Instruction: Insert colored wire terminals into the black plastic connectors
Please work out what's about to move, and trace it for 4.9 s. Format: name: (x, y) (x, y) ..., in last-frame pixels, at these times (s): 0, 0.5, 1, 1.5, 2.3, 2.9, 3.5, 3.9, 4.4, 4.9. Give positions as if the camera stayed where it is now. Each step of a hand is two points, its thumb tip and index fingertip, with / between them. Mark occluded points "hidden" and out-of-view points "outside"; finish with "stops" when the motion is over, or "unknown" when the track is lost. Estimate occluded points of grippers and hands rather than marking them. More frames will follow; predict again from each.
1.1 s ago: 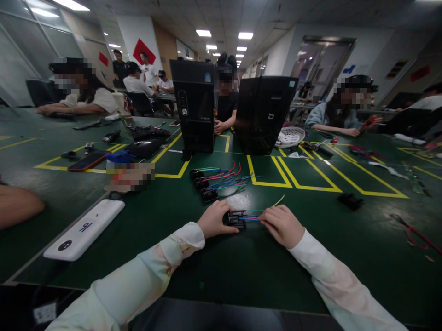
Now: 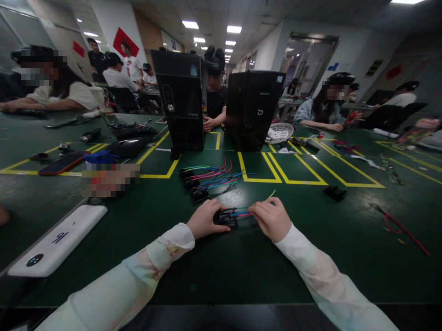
right hand: (255, 212)/(250, 212) (247, 213)/(245, 213) (244, 212)/(244, 213) (244, 215)/(242, 217) (244, 215)/(242, 217) (244, 216)/(242, 216) (244, 216)/(242, 216) (244, 218)/(241, 218) (245, 217)/(241, 217) (244, 214)/(242, 214)

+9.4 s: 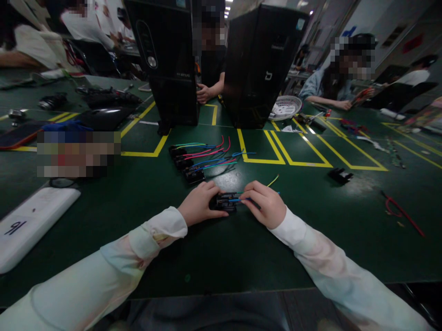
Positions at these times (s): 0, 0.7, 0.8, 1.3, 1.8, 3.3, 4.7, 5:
blue wire with metal terminal: (239, 200) (239, 200) (239, 201) (239, 200) (253, 203) (240, 228) stops
right hand: (244, 200)/(241, 200) (244, 200)/(241, 199) (244, 201)/(241, 201) (245, 201)/(241, 200) (254, 204)/(251, 205) (253, 199)/(253, 202) stops

